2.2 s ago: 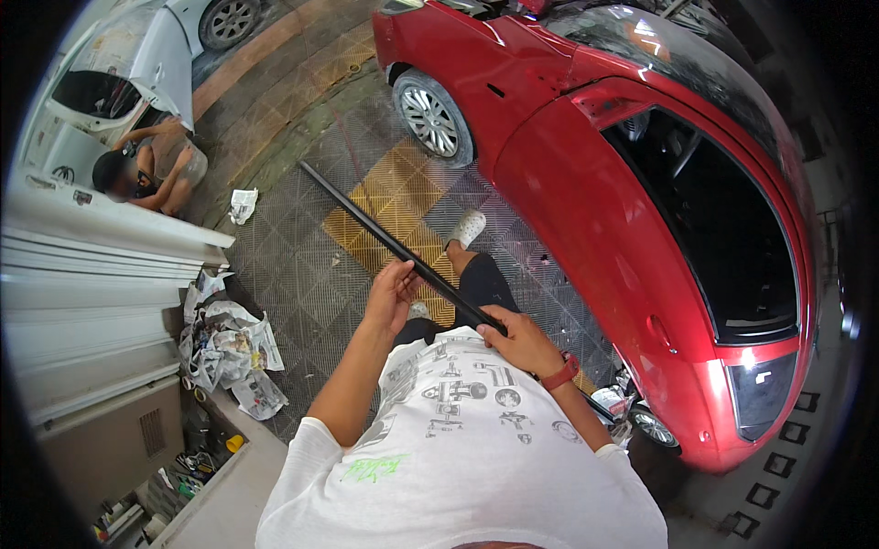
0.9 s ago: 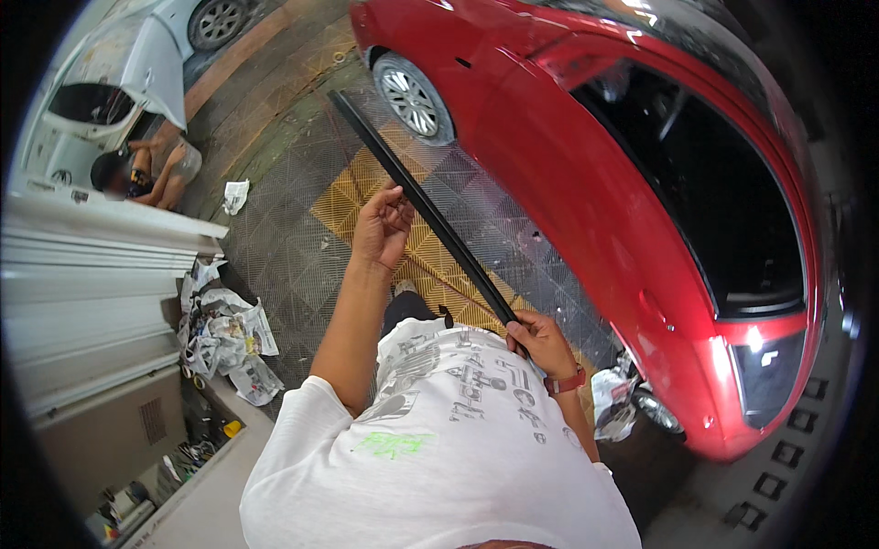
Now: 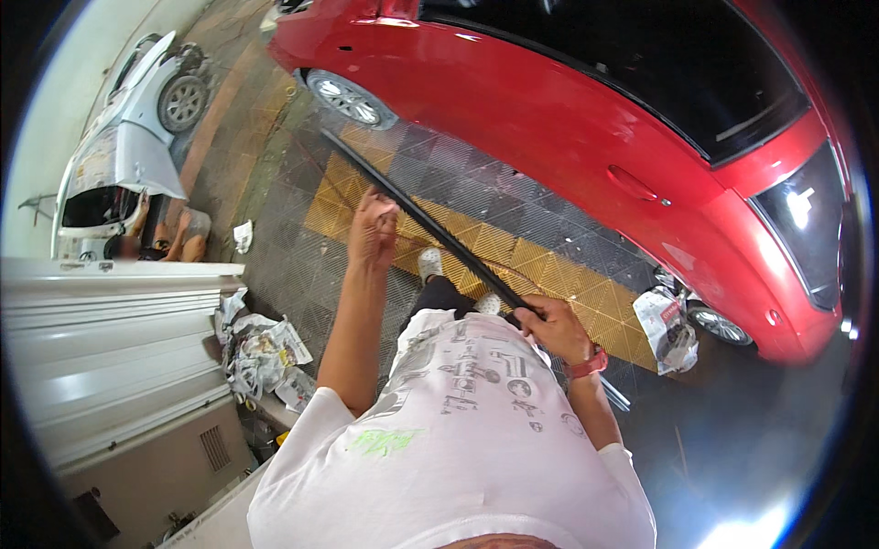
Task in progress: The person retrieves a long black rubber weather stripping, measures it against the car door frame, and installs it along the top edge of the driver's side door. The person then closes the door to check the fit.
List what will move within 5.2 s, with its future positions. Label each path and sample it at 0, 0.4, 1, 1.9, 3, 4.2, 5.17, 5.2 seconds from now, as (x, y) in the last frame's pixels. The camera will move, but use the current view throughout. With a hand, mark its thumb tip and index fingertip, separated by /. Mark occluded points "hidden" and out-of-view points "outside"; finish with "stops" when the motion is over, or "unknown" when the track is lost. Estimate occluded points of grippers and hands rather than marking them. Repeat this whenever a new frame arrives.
long black rubber weather strip: (456, 247) (459, 221) (458, 221) (454, 212) (461, 213) (437, 204) (428, 204) (429, 203)
left hand: (387, 206)/(381, 184) (420, 191)/(416, 174) (397, 183)/(398, 172) (386, 167)/(389, 164) (449, 210)/(454, 209) (388, 186)/(390, 177) (412, 204)/(395, 175) (410, 203)/(392, 174)
right hand: (516, 314)/(514, 309) (526, 303)/(519, 304) (528, 296)/(524, 301) (532, 295)/(528, 298) (521, 278)/(511, 264) (547, 267)/(541, 259) (567, 259)/(560, 246) (567, 261)/(563, 247)

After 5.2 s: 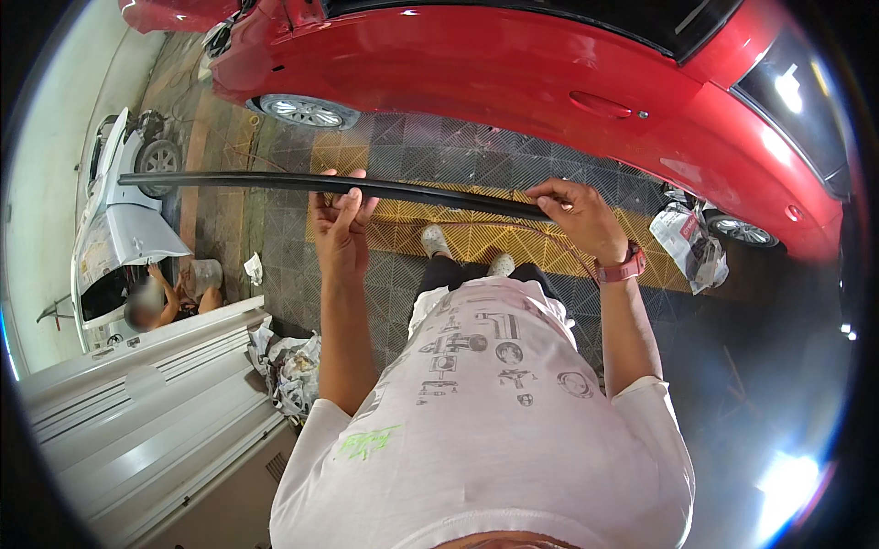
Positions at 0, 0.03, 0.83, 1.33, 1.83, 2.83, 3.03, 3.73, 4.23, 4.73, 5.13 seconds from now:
long black rubber weather strip: (371, 188) (372, 187) (370, 176) (380, 171) (361, 181) (424, 174) (420, 173) (370, 166) (337, 144) (349, 134) (345, 108)
left hand: (357, 193)/(335, 170) (354, 193)/(332, 171) (342, 184)/(315, 164) (298, 195)/(273, 175) (344, 194)/(310, 173) (417, 180)/(392, 163) (403, 180)/(376, 162) (394, 171)/(359, 136) (467, 189)/(406, 141) (421, 163)/(385, 129) (453, 183)/(434, 149)
right hand: (537, 200)/(527, 188) (538, 202)/(530, 188) (508, 194)/(509, 173) (579, 181)/(571, 164) (568, 174)/(575, 166) (498, 171)/(500, 162) (541, 166)/(540, 162) (520, 193)/(520, 183) (486, 198)/(489, 195) (492, 204)/(493, 199) (485, 198)/(486, 190)

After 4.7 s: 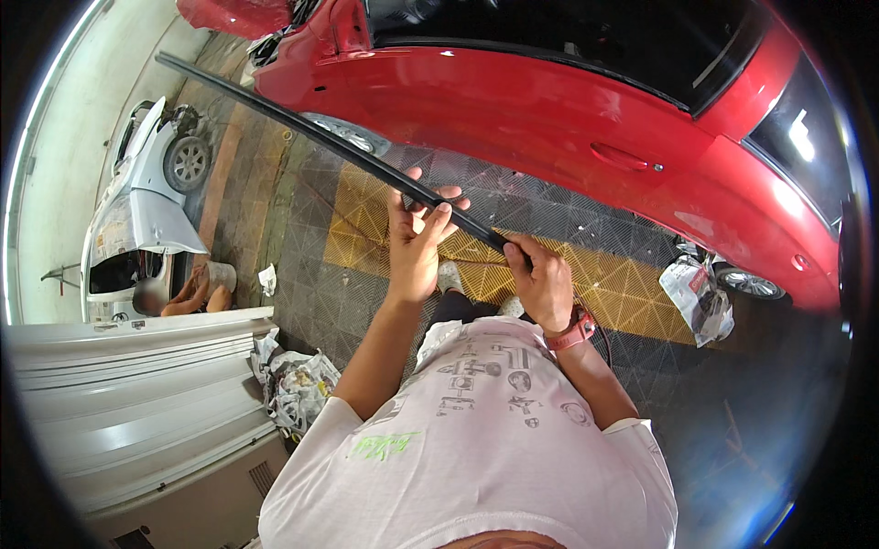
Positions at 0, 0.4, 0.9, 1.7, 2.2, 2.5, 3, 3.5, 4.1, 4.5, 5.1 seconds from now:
long black rubber weather strip: (385, 172) (384, 147) (380, 154) (407, 194) (430, 198) (473, 185) (447, 179) (441, 119) (506, 76) (536, 68) (552, 71)
left hand: (447, 206)/(418, 171) (474, 228)/(460, 194) (468, 226)/(447, 192) (265, 126)/(264, 117) (246, 128)/(284, 117) (395, 152)/(400, 147) (431, 168)/(432, 174) (413, 109)/(424, 111) (442, 81)/(444, 60) (456, 60)/(462, 49) (472, 59)/(475, 52)
right hand: (507, 250)/(509, 245) (502, 244)/(504, 237) (506, 254)/(506, 242) (593, 290)/(594, 291) (601, 286)/(604, 288) (597, 276)/(599, 282) (565, 242)/(570, 244) (549, 164)/(561, 161) (593, 99)/(605, 95) (578, 85)/(589, 81) (586, 87)/(594, 82)

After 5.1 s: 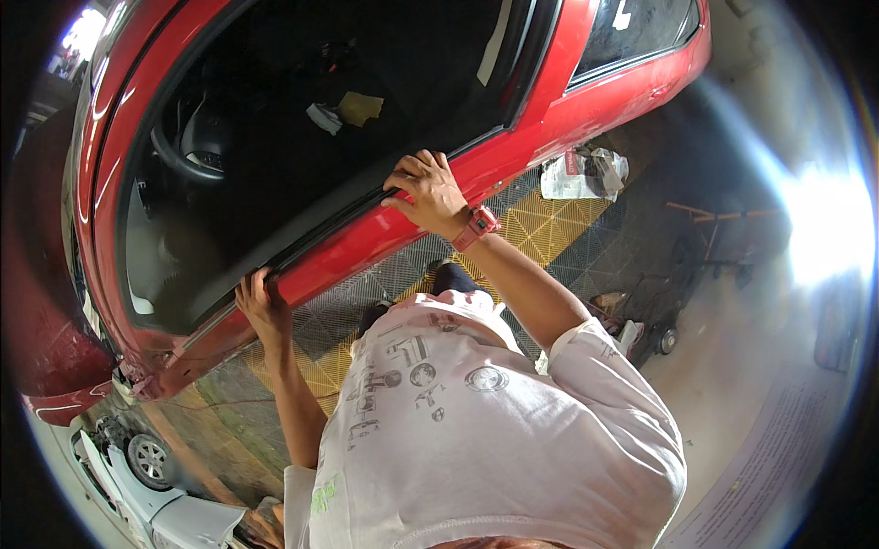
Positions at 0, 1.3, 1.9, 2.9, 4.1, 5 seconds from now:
left hand: (271, 278)/(267, 268) (256, 285)/(246, 278) (256, 288)/(244, 280) (234, 300)/(226, 292) (223, 289)/(206, 281) (212, 271)/(202, 245)
right hand: (387, 204)/(389, 188) (438, 155)/(441, 152) (439, 155)/(440, 150) (443, 156)/(449, 149) (461, 145)/(468, 131) (442, 266)/(454, 254)

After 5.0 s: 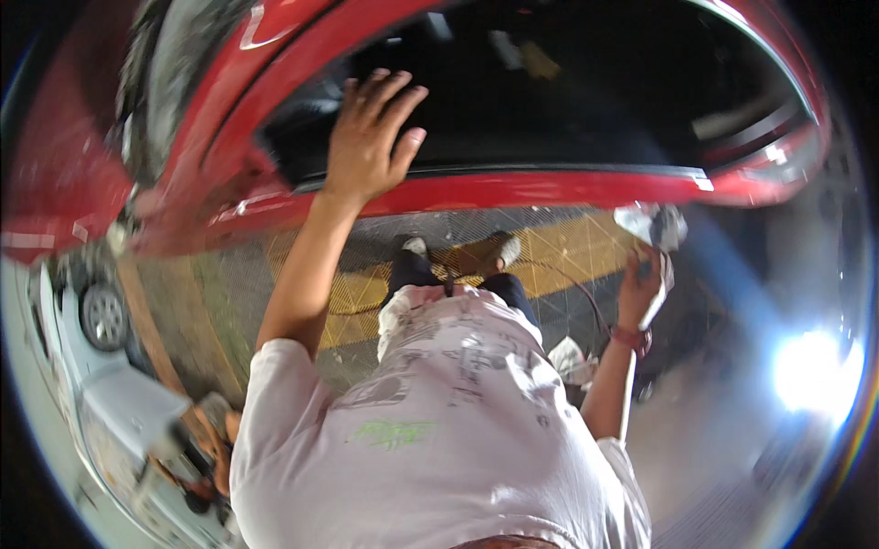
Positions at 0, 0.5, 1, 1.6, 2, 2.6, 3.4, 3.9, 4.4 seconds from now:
left hand: (421, 129)/(424, 90) (533, 140)/(523, 113) (510, 137)/(495, 114) (529, 136)/(519, 108) (579, 132)/(576, 106) (459, 127)/(448, 98) (620, 129)/(619, 105) (423, 133)/(412, 109) (370, 122)/(363, 102)
right hand: (630, 251)/(641, 246) (662, 135)/(689, 115) (681, 106)/(685, 70) (660, 112)/(677, 93) (603, 110)/(621, 89) (546, 105)/(571, 83) (573, 362)/(575, 363) (635, 294)/(628, 299) (566, 336)/(567, 334)

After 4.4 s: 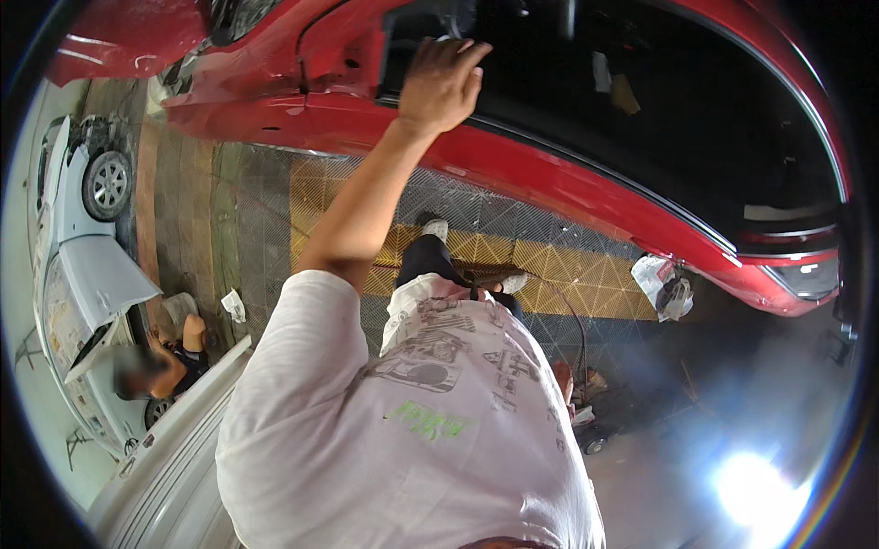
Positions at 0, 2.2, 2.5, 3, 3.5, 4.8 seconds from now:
long black rubber weather strip: (570, 159) (574, 153) (575, 182) (551, 249) (523, 439) hidden
red car door: (563, 172) (555, 159) (557, 183) (551, 247) (522, 409) (392, 401)
left hand: (481, 68)/(483, 48) (421, 377)/(415, 372) (403, 384)/(400, 379) (394, 391)/(388, 381) (587, 533)/(612, 505) outside/(428, 546)
right hand: (557, 356)/(557, 355) (681, 236)/(699, 222) (660, 290)/(682, 276) (598, 368)/(632, 361) (529, 515)/(510, 499) (570, 407)/(567, 404)

